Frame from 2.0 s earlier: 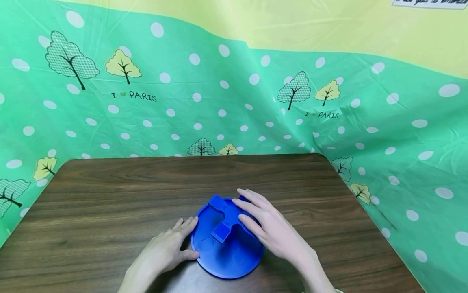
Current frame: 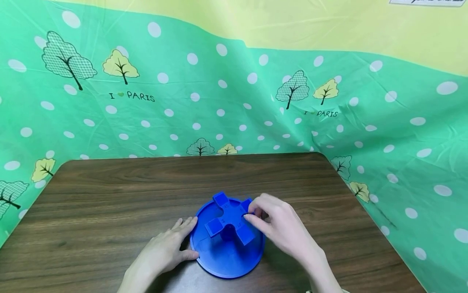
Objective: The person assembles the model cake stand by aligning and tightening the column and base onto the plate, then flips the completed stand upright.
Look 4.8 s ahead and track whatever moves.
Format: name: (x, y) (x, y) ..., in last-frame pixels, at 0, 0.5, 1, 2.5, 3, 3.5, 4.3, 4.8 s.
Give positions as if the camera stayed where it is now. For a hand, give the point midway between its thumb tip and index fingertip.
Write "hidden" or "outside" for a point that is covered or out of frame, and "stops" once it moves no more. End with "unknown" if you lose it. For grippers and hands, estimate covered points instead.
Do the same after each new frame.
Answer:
right hand: (252, 219) (250, 213) (250, 226) (248, 217) (250, 219) (242, 209) (248, 217) (249, 218)

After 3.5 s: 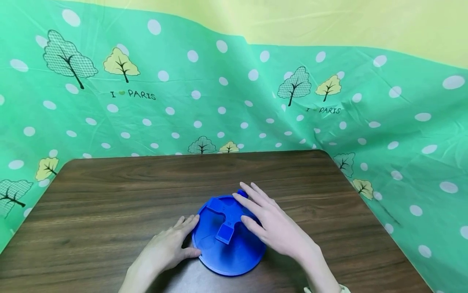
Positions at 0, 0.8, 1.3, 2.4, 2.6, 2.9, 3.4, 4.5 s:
right hand: (243, 207) (249, 215) (250, 216) (238, 227) (238, 227) (238, 227) (241, 227) (264, 214)

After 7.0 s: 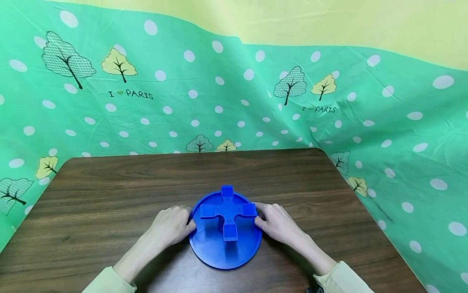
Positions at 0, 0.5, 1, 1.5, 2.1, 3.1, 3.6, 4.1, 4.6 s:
blue cross-shaped cake stand base: (229, 210) (229, 203) (231, 196) (233, 195) (235, 196) (236, 215) (234, 219) (231, 218) (228, 216)
blue round cake stand plate with column: (226, 230) (225, 219) (226, 209) (228, 200) (229, 190) (230, 177) (229, 176) (228, 181) (226, 185)
left hand: (193, 224) (194, 214) (194, 206) (191, 199) (195, 189) (200, 183) (198, 183) (194, 183) (192, 190)
right hand: (260, 214) (260, 204) (263, 195) (266, 184) (267, 174) (271, 174) (272, 177) (273, 180) (270, 186)

